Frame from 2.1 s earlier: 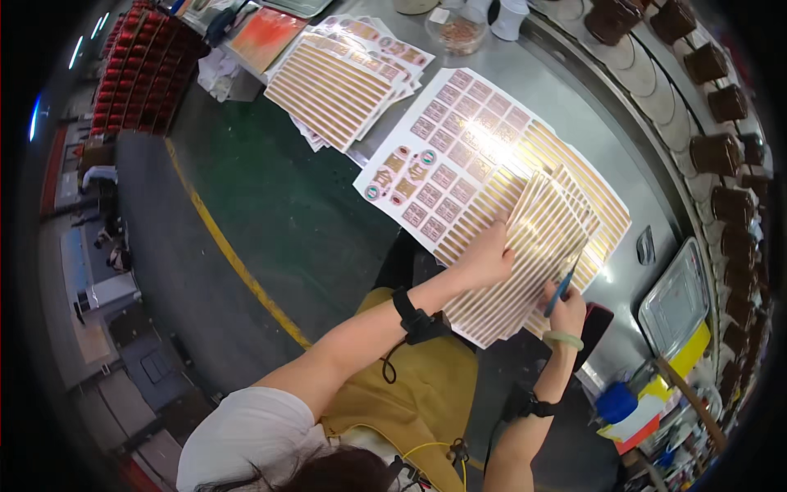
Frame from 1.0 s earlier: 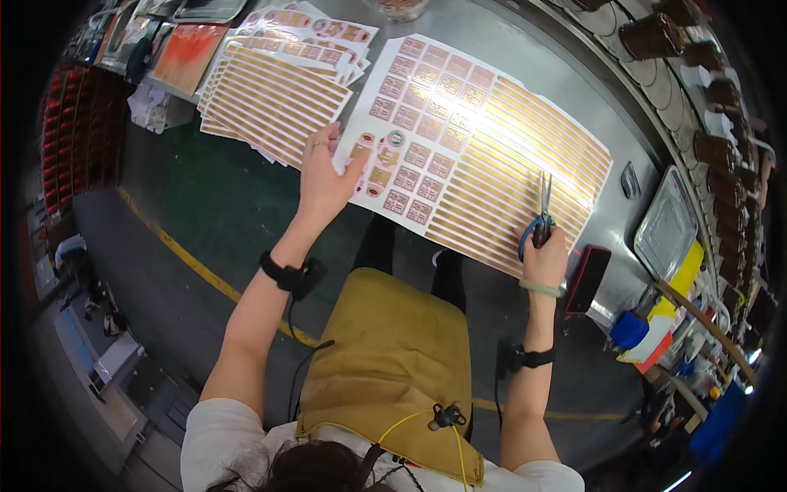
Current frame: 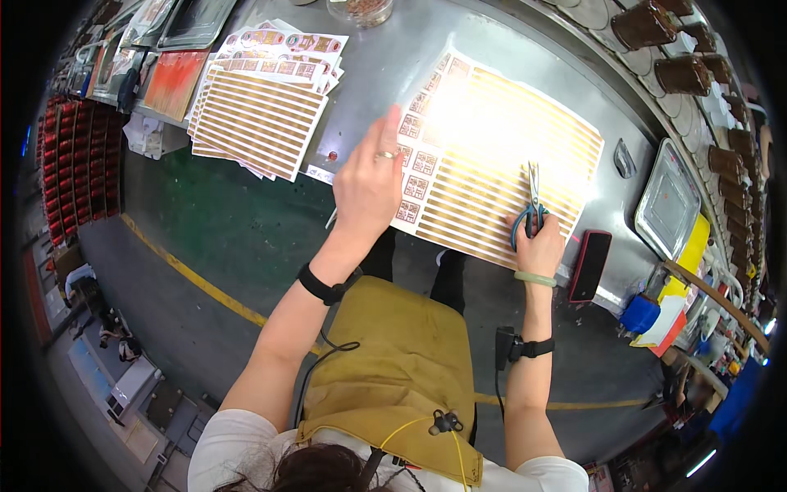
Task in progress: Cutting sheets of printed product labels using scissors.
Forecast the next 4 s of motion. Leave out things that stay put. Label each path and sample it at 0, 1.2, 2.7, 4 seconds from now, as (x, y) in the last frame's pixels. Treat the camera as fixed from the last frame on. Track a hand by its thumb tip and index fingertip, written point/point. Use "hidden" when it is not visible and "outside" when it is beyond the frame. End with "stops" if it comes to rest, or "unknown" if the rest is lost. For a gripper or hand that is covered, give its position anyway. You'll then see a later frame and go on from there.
blue-handled scissors: (534, 205) (418, 271) (425, 262) (430, 251)
stack of square-label sheets: (421, 141) (384, 154) (373, 168) (373, 176)
stack of gold-striped sheets: (510, 166) (515, 187) (510, 197) (506, 198)
left hand: (396, 154)/(398, 110) (358, 142)/(357, 134) (349, 150)/(348, 143) (346, 159)/(347, 154)
right hand: (517, 218)/(538, 227) (415, 271)/(398, 284) (407, 264)/(404, 281) (412, 260)/(407, 268)

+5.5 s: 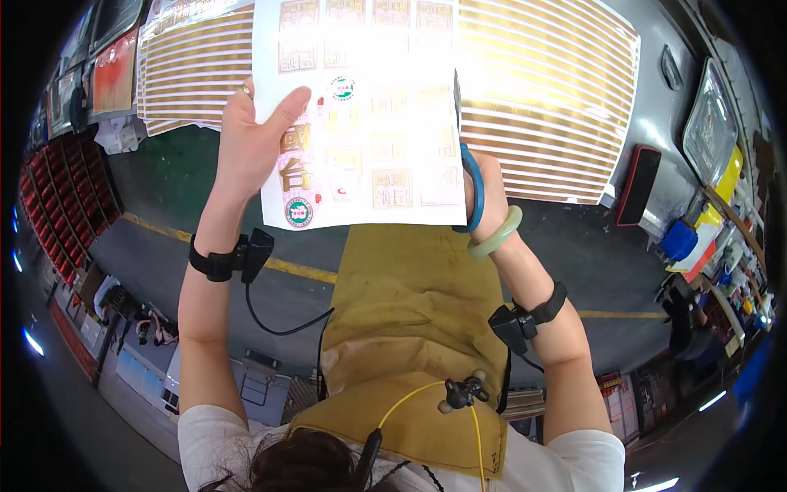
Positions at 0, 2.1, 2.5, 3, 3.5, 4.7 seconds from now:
blue-handled scissors: (464, 150) (473, 137) (468, 148) (463, 145) (471, 117) (488, 94)
stack of square-label sheets: (359, 98) (349, 116) (363, 124) (366, 128) (364, 127) (380, 119)
stack of gold-striped sheets: (547, 98) (546, 91) (549, 97) (545, 103) (559, 91) (574, 86)
left hand: (306, 95)/(308, 81) (236, 89)/(290, 86) (306, 69)/(316, 60) (305, 67)/(317, 62) (299, 67)/(314, 64) (311, 55)/(325, 54)
right hand: (431, 163)/(424, 171) (440, 152)/(436, 153) (436, 158)/(425, 147) (422, 167)/(420, 157) (439, 133)/(428, 129) (452, 107)/(442, 111)

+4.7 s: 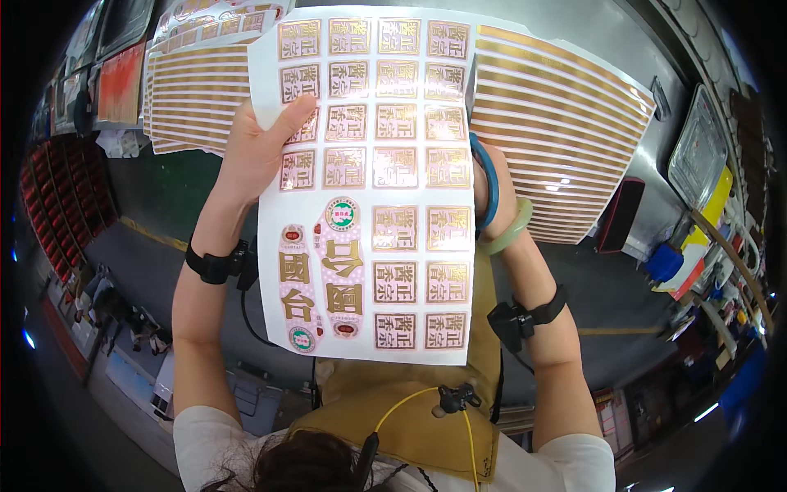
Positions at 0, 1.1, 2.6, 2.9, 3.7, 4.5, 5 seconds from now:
blue-handled scissors: (473, 138) (482, 125) (542, 78) (553, 103) (505, 279) (646, 283) (659, 176)
stack of square-label sheets: (371, 178) (379, 177) (385, 171) (257, 69) (201, 76) stops
stack of gold-striped sheets: (556, 129) (567, 135) (592, 142) (592, 142) (556, 161) (581, 204) (559, 89)
left hand: (311, 101)/(324, 97) (327, 102)/(338, 96) (371, 77)/(380, 72) (181, 75)/(196, 70) (520, 67)/(523, 31) (398, 106)/(404, 74) (434, 79)/(435, 46)
right hand: (439, 152)/(431, 153) (443, 141)/(442, 138) (512, 81)/(503, 77) (530, 94)/(525, 126) (498, 264)/(486, 262) (626, 269)/(637, 252) (636, 154)/(657, 143)

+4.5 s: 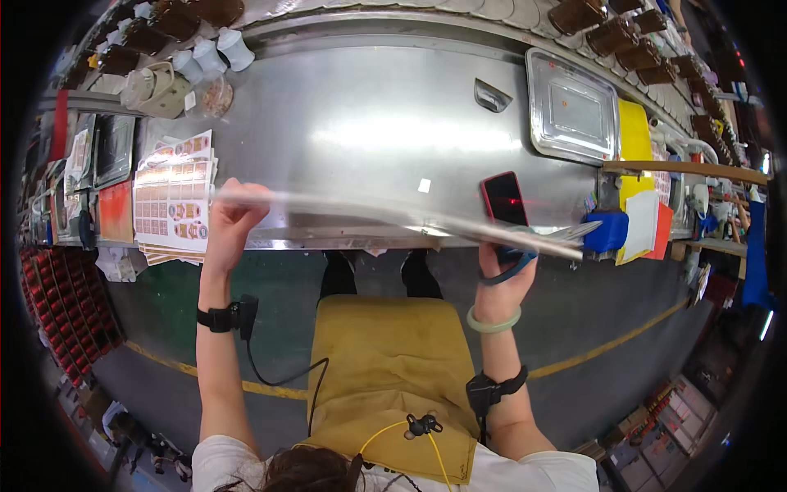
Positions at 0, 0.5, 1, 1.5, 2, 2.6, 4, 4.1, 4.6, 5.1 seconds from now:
blue-handled scissors: (531, 250) (495, 156) (501, 182) (388, 281) (377, 269) (379, 273) (380, 263) (380, 262) (382, 256) (372, 249)
stack of gold-striped sheets: (400, 215) (359, 148) (298, 159) (316, 175) (315, 183) (313, 189) (327, 193) (328, 194) (329, 194) (319, 193)
left hand: (266, 202)/(267, 184) (287, 181)/(279, 161) (241, 192)/(236, 181) (252, 188)/(248, 175) (255, 191)/(254, 181) (255, 193)/(252, 180) (264, 193)/(264, 180) (266, 195)/(267, 183) (265, 191)/(265, 180) (269, 195)/(269, 186)
right hand: (492, 247)/(505, 229) (462, 154)/(479, 132) (464, 205)/(490, 188) (375, 314)/(386, 297) (364, 296)/(375, 289) (364, 287)/(382, 301) (365, 278)/(376, 293) (366, 278)/(376, 290) (367, 270)/(371, 282) (357, 271)/(371, 291)

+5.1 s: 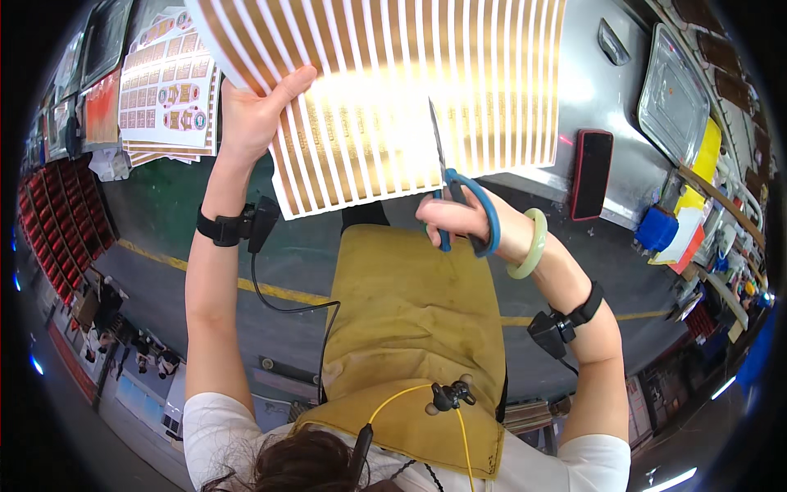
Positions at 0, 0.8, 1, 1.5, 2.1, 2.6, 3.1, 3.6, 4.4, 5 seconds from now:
blue-handled scissors: (446, 176) (443, 183) (439, 170) (425, 172) (418, 182) (423, 183) (424, 173) (415, 168) (416, 159) (416, 158)
stack of gold-striped sheets: (396, 80) (393, 92) (382, 94) (357, 101) (361, 110) (371, 118) (378, 123) (370, 123) (368, 128) (369, 133)
left hand: (307, 71)/(308, 60) (314, 91)/(317, 82) (300, 96)/(300, 89) (274, 105)/(273, 90) (278, 114)/(277, 99) (281, 126)/(280, 109) (291, 132)/(291, 119) (285, 137)/(287, 121) (283, 136)/(286, 124) (287, 154)/(289, 137)
right hand: (424, 203)/(429, 228) (450, 221)/(444, 211) (424, 215)/(422, 204) (401, 199)/(402, 211) (397, 211)/(402, 214) (389, 214)/(396, 208) (395, 196)/(400, 192) (390, 191)/(398, 189) (390, 184)/(392, 182) (393, 182)/(395, 186)

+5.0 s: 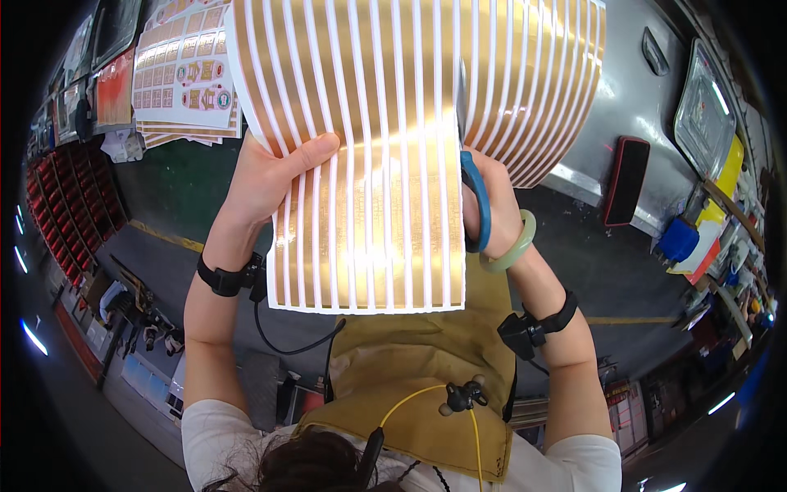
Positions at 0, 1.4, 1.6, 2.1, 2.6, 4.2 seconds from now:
blue-handled scissors: (465, 154) (469, 159) (469, 158) (466, 141) (462, 120) (472, 84)
stack of gold-striped sheets: (418, 123) (419, 137) (417, 136) (415, 140) (408, 136) (406, 143)
left hand: (328, 140)/(328, 122) (325, 82)/(328, 71) (320, 79)/(324, 68) (322, 79)/(322, 65) (319, 73)/(325, 59) (322, 67)/(330, 59)
right hand: (440, 177)/(440, 180) (440, 182)/(427, 170) (438, 183)/(428, 174) (439, 160)/(425, 156) (430, 145)/(423, 136) (441, 99)/(434, 104)

